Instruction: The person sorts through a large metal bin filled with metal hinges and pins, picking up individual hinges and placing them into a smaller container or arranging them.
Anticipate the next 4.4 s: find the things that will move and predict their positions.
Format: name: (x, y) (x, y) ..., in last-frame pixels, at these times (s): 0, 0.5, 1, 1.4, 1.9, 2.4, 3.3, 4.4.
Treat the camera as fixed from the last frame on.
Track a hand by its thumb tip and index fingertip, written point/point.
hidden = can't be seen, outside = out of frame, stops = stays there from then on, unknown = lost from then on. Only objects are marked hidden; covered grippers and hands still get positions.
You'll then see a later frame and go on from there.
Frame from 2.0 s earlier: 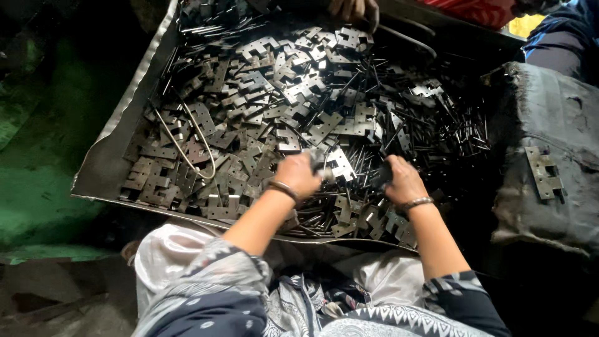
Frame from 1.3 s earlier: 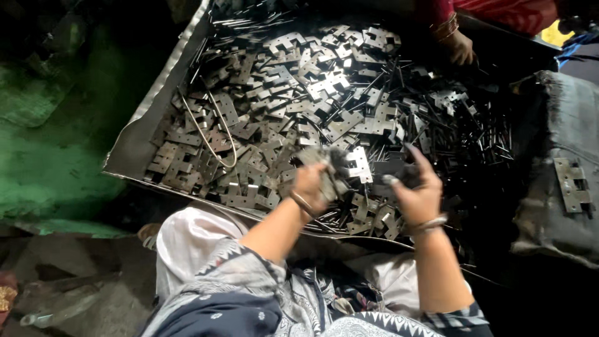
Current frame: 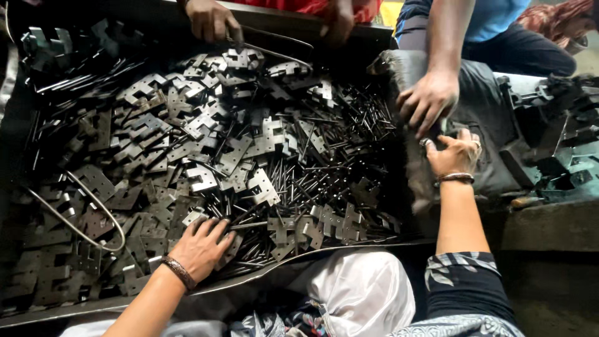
dark notched hinge leaf: hidden hidden (261, 203) (296, 185) (301, 190) (320, 175) (449, 158) (449, 158)
grey metal hinge leaf: hidden hidden (156, 205) (248, 216) (211, 203) hidden hidden hidden
steel hinge leaf: hidden hidden hidden hidden hidden hidden (261, 154) (298, 177)
left hand: (216, 252)/(233, 230) (213, 243)/(217, 231) (172, 207)/(176, 192) (238, 218)/(235, 214) (231, 209)/(235, 200) (240, 232)/(217, 215) (212, 233)/(219, 231) (232, 212)/(230, 203)
right hand: (428, 144)/(441, 139) (350, 161)/(354, 150) (265, 209)/(257, 194) (312, 191)/(311, 175) (308, 199)/(308, 170) (340, 185)/(332, 165) (267, 175)/(249, 157) (303, 214)/(300, 194)

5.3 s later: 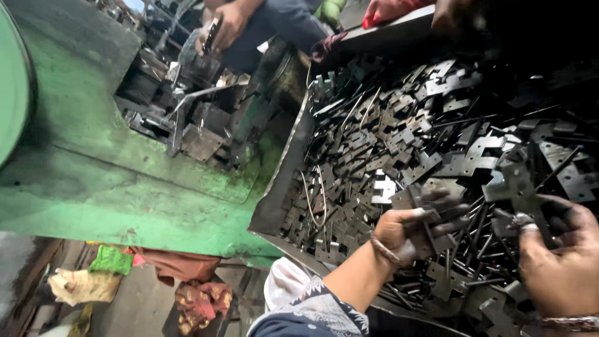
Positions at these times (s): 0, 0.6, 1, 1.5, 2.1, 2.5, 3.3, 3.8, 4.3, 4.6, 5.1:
steel hinge leaf: (518, 187) (439, 236) (531, 222) outside hidden hidden hidden hidden hidden hidden hidden
steel hinge leaf: hidden hidden hidden hidden hidden hidden (521, 243) (546, 250) (496, 236) (460, 235) (415, 235)
grey metal hinge leaf: hidden hidden hidden hidden (400, 218) (367, 210) (380, 217) (388, 221) (428, 252) hidden hidden
left hand: (419, 211)/(441, 192) (423, 210)/(450, 213) (378, 236)/(361, 207) (385, 231)/(378, 211) (386, 230)/(393, 218) (374, 215)/(372, 201) (410, 254)/(416, 247) (396, 228)/(403, 218) (436, 254)/(452, 232) (433, 244)/(456, 234) (400, 219)/(424, 221)
right hand: (522, 220)/(540, 202) (455, 254)/(443, 215) (554, 235)/(555, 208) outside outside (581, 296)/(578, 269) (544, 242)/(542, 224) outside (494, 248)/(514, 202) (445, 269)/(432, 232) (429, 265)/(417, 227)

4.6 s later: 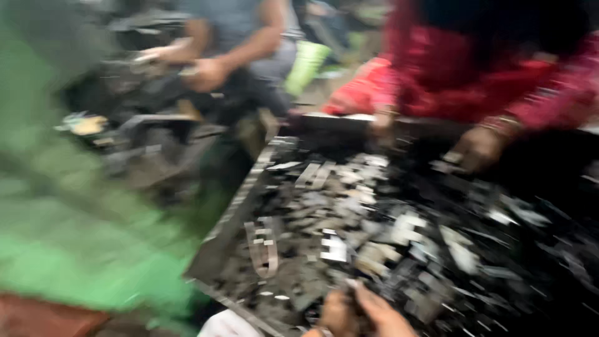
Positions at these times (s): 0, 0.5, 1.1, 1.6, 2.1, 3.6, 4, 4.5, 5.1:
steel hinge leaf: (383, 288) (347, 288) (381, 269) (395, 266) (414, 271) hidden hidden hidden hidden
dark notched hinge leaf: hidden hidden hidden hidden hidden (468, 285) (530, 298) (518, 298) (386, 301)
grey metal hinge leaf: hidden hidden hidden hidden hidden (333, 268) (379, 265) (379, 279) (379, 294)
left hand: (366, 290)/(383, 284) (336, 270)/(356, 274) (349, 283)/(336, 247) (318, 312)/(313, 274) (323, 308)/(330, 280) (343, 272)/(346, 266) (369, 250)/(386, 242) (392, 282)/(401, 276) (374, 261)/(394, 276)
right hand: (369, 322)/(360, 286) (356, 318)/(349, 280) (398, 288)/(394, 264) (410, 284)/(408, 261) (427, 293)/(432, 263) (487, 298)/(487, 282) (531, 296)/(513, 271) (517, 302)/(523, 288) (404, 317)/(399, 283)

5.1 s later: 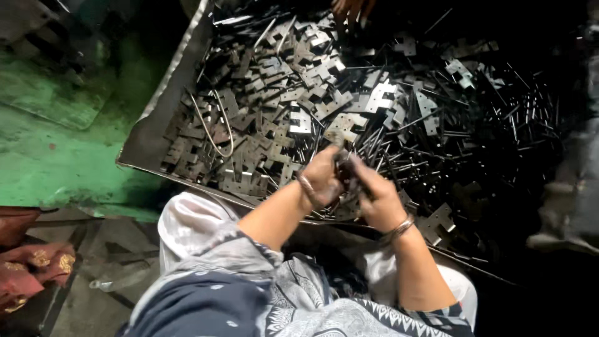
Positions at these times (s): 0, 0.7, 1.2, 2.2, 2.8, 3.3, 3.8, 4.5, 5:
dark notched hinge leaf: (350, 173) outside outside outside hidden hidden hidden hidden hidden
steel hinge leaf: hidden hidden hidden (424, 128) (412, 151) (343, 158) (378, 148) (593, 97) outside
dark metal hinge leaf: hidden hidden (266, 149) hidden (322, 170) (331, 173) hidden hidden hidden
left hand: (334, 137)/(353, 150) (310, 188)/(316, 165) (262, 150)/(260, 123) (331, 203)/(329, 201) (337, 170)/(338, 157) (339, 169)/(336, 154) (283, 180)/(285, 166) (288, 188)/(282, 166) (279, 149)/(282, 131)
right hand: (361, 185)/(360, 155) outside (581, 188)/(581, 151) (433, 137)/(431, 115) (406, 165)/(408, 146) (352, 179)/(346, 160) (385, 158)/(383, 140) (570, 134)/(598, 100) (503, 180)/(500, 155)

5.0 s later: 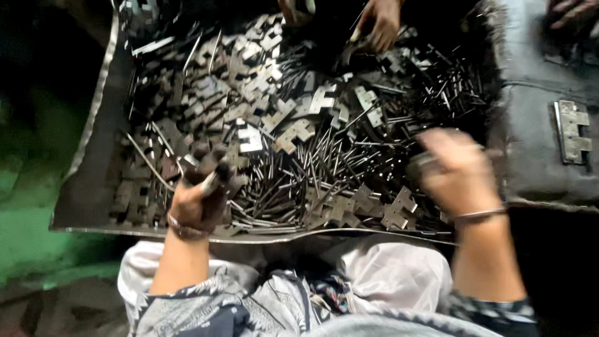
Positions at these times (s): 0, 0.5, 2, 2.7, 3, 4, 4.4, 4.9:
steel hinge leaf: (335, 210) (320, 202) (388, 148) (319, 156) (560, 105) hidden hidden outside
dark metal hinge leaf: (208, 173) (263, 178) (250, 178) hidden hidden hidden hidden hidden
notched steel hinge leaf: hidden hidden hidden hidden hidden (307, 201) (310, 200) (316, 154)
left hand: (209, 176)/(209, 156) (255, 180)/(263, 177) (255, 173)/(264, 160) (254, 191)/(248, 178) (236, 179)/(239, 169) (270, 178)/(272, 171) (270, 175)/(270, 160) (210, 164)/(218, 156)
right hand: (434, 167)/(427, 144) (346, 203)/(334, 174) (388, 144)/(394, 120) (340, 165)/(334, 139) (556, 126)/(566, 110) (333, 212)/(318, 194) (332, 209)/(318, 193) (331, 160)/(326, 139)

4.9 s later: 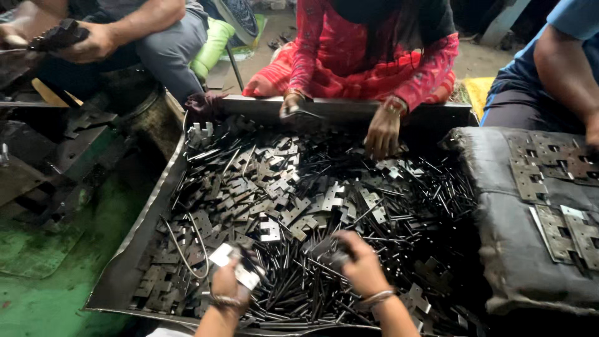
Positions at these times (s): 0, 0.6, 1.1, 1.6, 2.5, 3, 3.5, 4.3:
notched steel hinge leaf: (328, 251) (332, 267) (299, 276) (320, 275) (316, 275) (318, 274) (347, 282) (370, 246)
shiny metal hinge leaf: (236, 265) (298, 287) (292, 278) hidden hidden hidden hidden hidden
left hand: (235, 255)/(243, 248) (302, 281)/(311, 267) (290, 273)/(299, 265) (244, 311)/(234, 285) (233, 300)/(232, 302) (242, 276)/(242, 266) (268, 289)/(264, 284) (266, 283)/(266, 274)
right hand: (340, 258)/(336, 238) (339, 266)/(332, 257) (315, 300)/(295, 271) (332, 273)/(323, 259) (329, 272)/(321, 260) (325, 272)/(322, 255) (353, 258)/(349, 252) (379, 246)/(373, 236)

